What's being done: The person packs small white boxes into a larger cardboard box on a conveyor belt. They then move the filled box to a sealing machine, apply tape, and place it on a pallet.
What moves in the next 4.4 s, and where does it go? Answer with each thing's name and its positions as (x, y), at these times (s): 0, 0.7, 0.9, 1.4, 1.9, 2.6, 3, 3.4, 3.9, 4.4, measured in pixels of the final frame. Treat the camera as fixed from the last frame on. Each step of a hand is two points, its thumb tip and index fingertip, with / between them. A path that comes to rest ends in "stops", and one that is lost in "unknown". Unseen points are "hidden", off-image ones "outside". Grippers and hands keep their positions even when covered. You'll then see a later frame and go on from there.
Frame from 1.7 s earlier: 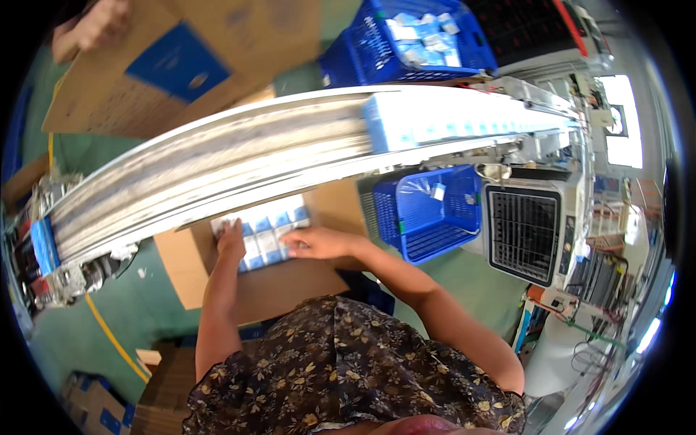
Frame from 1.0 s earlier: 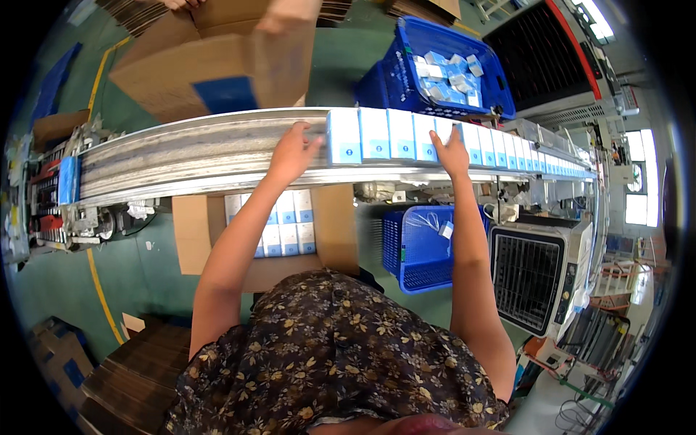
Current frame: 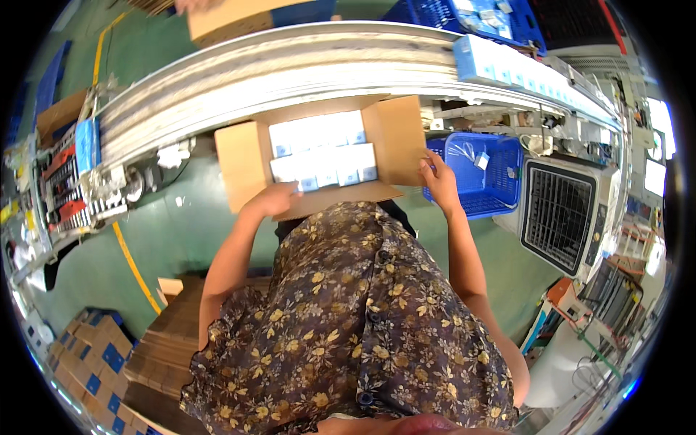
row of small white-and-blue boxes: (502, 65) (481, 58) (452, 52) (371, 44) (323, 135) (322, 133) (336, 125) stops
row of small white-and-blue boxes: hidden (545, 77) (545, 77) (545, 77) (545, 77) (545, 77) (473, 60) (374, 44) (340, 169) (318, 176)
left hand: (299, 199)/(294, 191) (367, 129)/(366, 121) (378, 61)/(363, 53) (301, 85)/(212, 52) (311, 186)/(303, 153) (309, 165)/(298, 133) (409, 95)/(409, 88) (330, 46)/(288, 42) (297, 179)/(272, 168) (296, 191)/(289, 180)
right hand: (420, 162)/(426, 151) (507, 68)/(519, 75) (482, 56)/(494, 61) (461, 83)/(498, 63) (372, 160)/(386, 151) (409, 135)/(401, 126) (506, 63)/(515, 69) (418, 43)/(435, 35) (405, 181)/(411, 163) (506, 107)/(511, 101)

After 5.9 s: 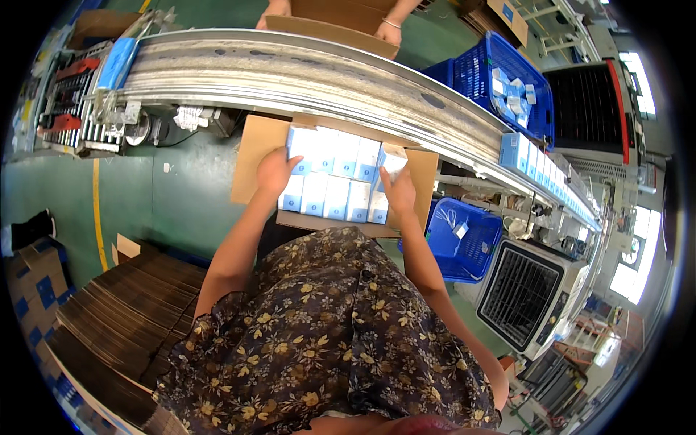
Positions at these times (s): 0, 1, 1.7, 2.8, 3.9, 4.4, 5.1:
brown cardboard box: (335, 177) (338, 171) (260, 177) (79, 169) (58, 97) (58, 97) hidden
brown cardboard box: hidden hidden hidden (91, 396) (91, 396) (110, 396) (107, 394)
left hand: (300, 158)/(286, 157) (331, 182)/(331, 159) (230, 158)/(202, 154) (51, 168)/(47, 180) (49, 258)/(43, 256) (109, 389)/(96, 388) (100, 376)/(84, 368)
right hand: (379, 172)/(407, 163) (369, 220)/(381, 186) (326, 190)/(330, 179) (120, 138)/(116, 148) (106, 104)/(109, 110) (168, 215)/(171, 211) (189, 230)/(186, 218)

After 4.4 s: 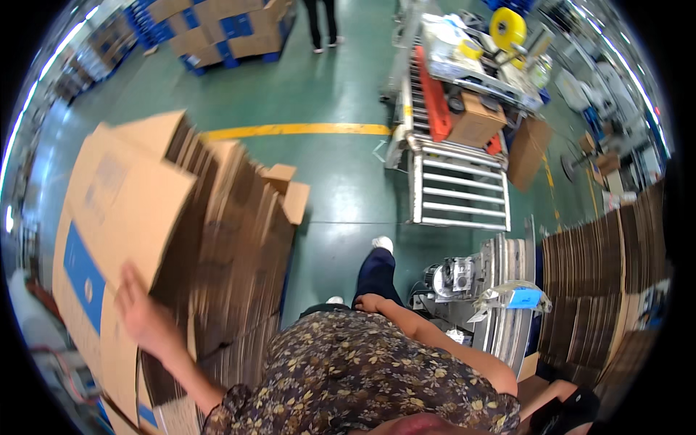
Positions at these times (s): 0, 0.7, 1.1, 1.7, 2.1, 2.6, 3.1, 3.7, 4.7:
brown cardboard box: (114, 250) (139, 333) outside outside outside outside outside (406, 425) outside
left hand: (140, 301)/(125, 264) (205, 386)/(203, 367) outside outside outside outside outside (419, 401)/(424, 386) (405, 403)/(411, 390)
right hand: (354, 307)/(355, 302) (366, 378)/(373, 367) outside outside outside outside outside outside outside

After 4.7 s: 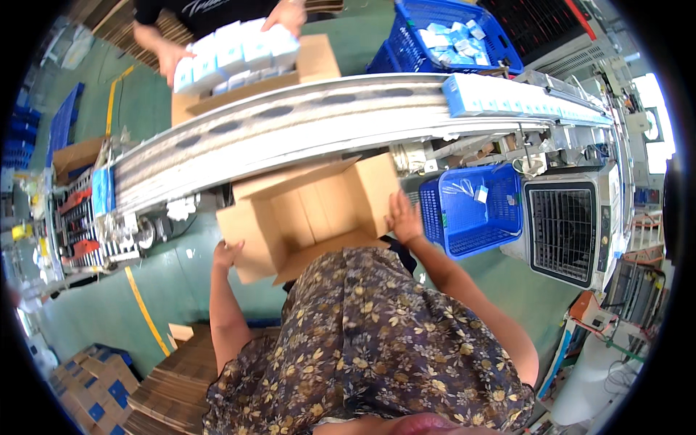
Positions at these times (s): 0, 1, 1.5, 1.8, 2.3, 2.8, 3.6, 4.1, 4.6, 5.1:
brown cardboard box: (310, 217) (310, 200) (318, 201) stops
left hand: (241, 241)/(230, 236) (281, 196)/(281, 182) unknown
right hand: (385, 217)/(391, 195) (362, 214)/(377, 195) (362, 211)/(376, 191) (361, 212)/(378, 193) (364, 213)/(381, 194) (365, 212)/(380, 190) (367, 212)/(382, 191) (367, 211)/(384, 190) (366, 210)/(383, 190) (422, 173)/(423, 173)

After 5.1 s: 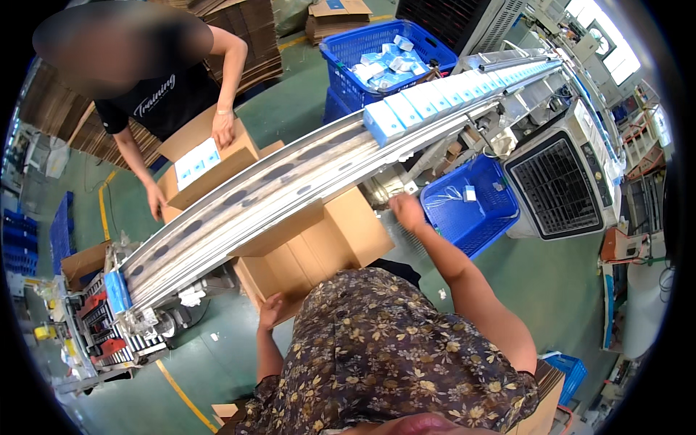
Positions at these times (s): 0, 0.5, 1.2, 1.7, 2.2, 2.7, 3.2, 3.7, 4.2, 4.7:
row of small white-and-blue boxes: (415, 105) (401, 118) (261, 175) (307, 278) (314, 274) stops
row of small white-and-blue boxes: hidden (379, 117) (379, 117) (379, 117) (379, 117) (379, 117) (379, 117) (341, 135) (234, 200) (285, 252)
left hand: (281, 300)/(281, 292) (277, 242)/(276, 235) (234, 203)/(208, 205) (290, 305)/(276, 294) (300, 295)/(297, 294) (309, 269)/(309, 259) (315, 277)/(311, 271) (300, 171)/(288, 169) (219, 234)/(168, 231) (298, 291)/(293, 276)
right hand: (394, 201)/(396, 201) (428, 103)/(441, 98) (309, 163)/(321, 131) (355, 259)/(365, 244) (370, 252)/(370, 239) (394, 259)/(393, 247) (418, 172)/(420, 165) (376, 122)/(394, 114) (331, 184)/(362, 143) (346, 268)/(353, 260)

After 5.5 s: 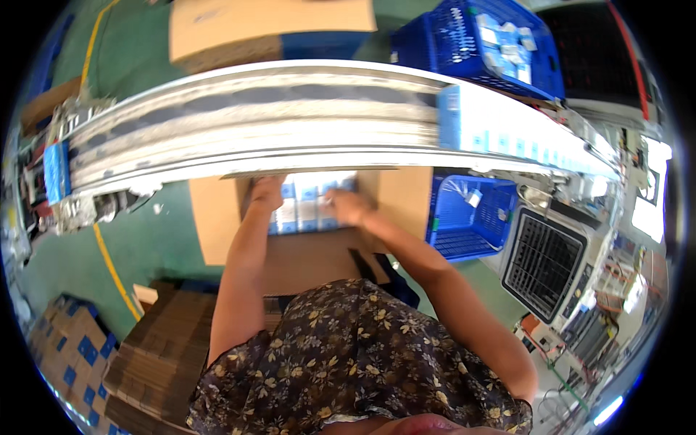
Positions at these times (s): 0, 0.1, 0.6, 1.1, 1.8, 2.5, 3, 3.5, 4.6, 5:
row of small white-and-blue boxes: (492, 125) (492, 125) (469, 116) (368, 93) (296, 224) stops
row of small white-and-blue boxes: hidden hidden (525, 141) (525, 141) (525, 141) (467, 115) (376, 100) (281, 244) (304, 185) (304, 185)
row of small white-and-blue boxes: hidden hidden hidden hidden hidden (527, 140) (527, 140) (527, 140) (527, 140) (471, 114)
left hand: (279, 195)/(283, 169) (276, 190)/(280, 174) (340, 193)/(348, 187) (315, 102)/(265, 82) (274, 251)/(267, 234) (303, 208)/(306, 198) (328, 106)/(279, 92) (222, 282)/(136, 258) (304, 205)/(303, 197) (397, 114)/(367, 79)
right hand: (323, 208)/(330, 200) (336, 226)/(337, 219) (507, 132)/(522, 124) (423, 102)/(459, 82) (408, 230)/(418, 216) (513, 142)/(526, 139) (432, 103)/(459, 91) (381, 260)/(436, 236) (393, 202)/(389, 194) (513, 131)/(526, 128)

